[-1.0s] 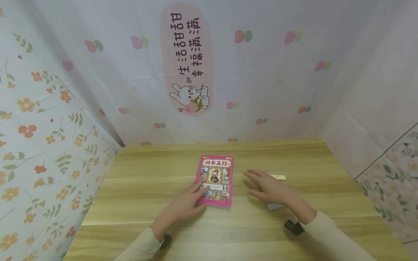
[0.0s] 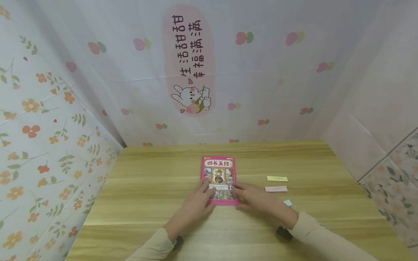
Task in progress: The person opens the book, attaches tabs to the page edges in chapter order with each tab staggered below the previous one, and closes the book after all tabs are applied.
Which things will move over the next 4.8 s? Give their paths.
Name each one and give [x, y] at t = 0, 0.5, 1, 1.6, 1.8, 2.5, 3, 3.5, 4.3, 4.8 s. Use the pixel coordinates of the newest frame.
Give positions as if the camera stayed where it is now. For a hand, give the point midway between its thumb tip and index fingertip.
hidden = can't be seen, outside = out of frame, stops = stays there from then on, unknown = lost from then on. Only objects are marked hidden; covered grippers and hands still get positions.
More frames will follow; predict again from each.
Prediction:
left hand: [218, 197] [218, 197] [218, 198] [217, 196] [217, 196] [213, 198] [205, 198] [201, 199] [191, 197] [170, 193]
right hand: [235, 201] [234, 202] [235, 203] [237, 200] [236, 197] [233, 192] [224, 186] [215, 185] [201, 179] [200, 186]

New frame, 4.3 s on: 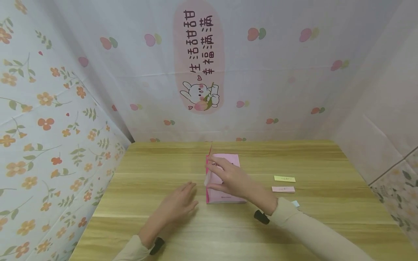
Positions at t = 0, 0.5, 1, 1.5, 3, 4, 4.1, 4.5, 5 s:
pink illustrated book: [222, 177] [219, 176] [210, 177] [208, 178] [212, 179] stops
left hand: [198, 194] [177, 189] [159, 180] [180, 178] [218, 190] [219, 191] [219, 191] [218, 191] [212, 190]
right hand: [208, 177] [207, 184] [206, 201] [206, 205] [241, 201] [243, 202] [244, 201] [248, 195] [248, 185]

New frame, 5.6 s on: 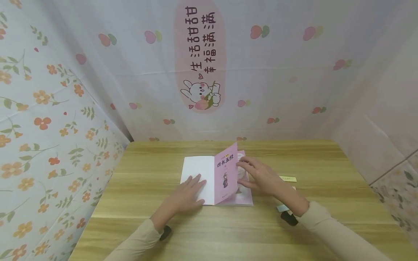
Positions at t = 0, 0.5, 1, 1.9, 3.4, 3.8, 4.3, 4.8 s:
right hand: [240, 175] [244, 180] [239, 178] [223, 181] [228, 203] [238, 199] [244, 198] [248, 187]

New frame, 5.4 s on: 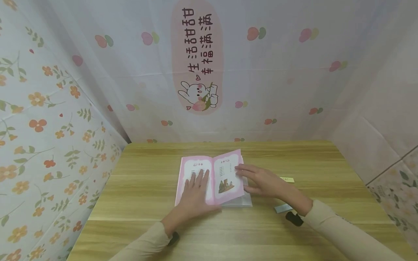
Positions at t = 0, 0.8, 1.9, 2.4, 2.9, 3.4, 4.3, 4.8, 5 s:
left hand: [216, 190] [212, 188] [199, 178] [192, 176] [194, 180] [211, 195] [220, 191] [221, 188] unknown
right hand: [243, 182] [247, 184] [245, 199] [245, 204] [244, 203] [248, 201] [230, 196] [226, 194] [224, 192]

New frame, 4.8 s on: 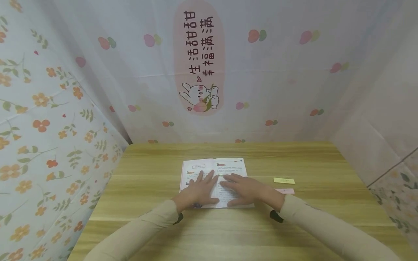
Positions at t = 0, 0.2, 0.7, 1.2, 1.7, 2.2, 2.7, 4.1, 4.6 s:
right hand: [227, 195] [225, 192] [224, 193] [224, 193] [224, 193] [224, 193] [224, 193] [282, 180] [288, 183]

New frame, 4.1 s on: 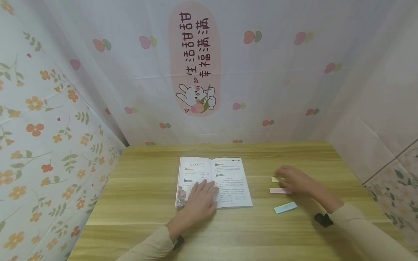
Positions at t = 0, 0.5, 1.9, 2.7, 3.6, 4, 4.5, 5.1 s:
yellow sticky tab: [278, 180] [280, 180] [281, 180] [281, 180] [277, 178] [271, 177] [263, 178] [257, 180]
right hand: [280, 179] [286, 182] [286, 182] [287, 182] [283, 181] [277, 180] [270, 181] [264, 183]

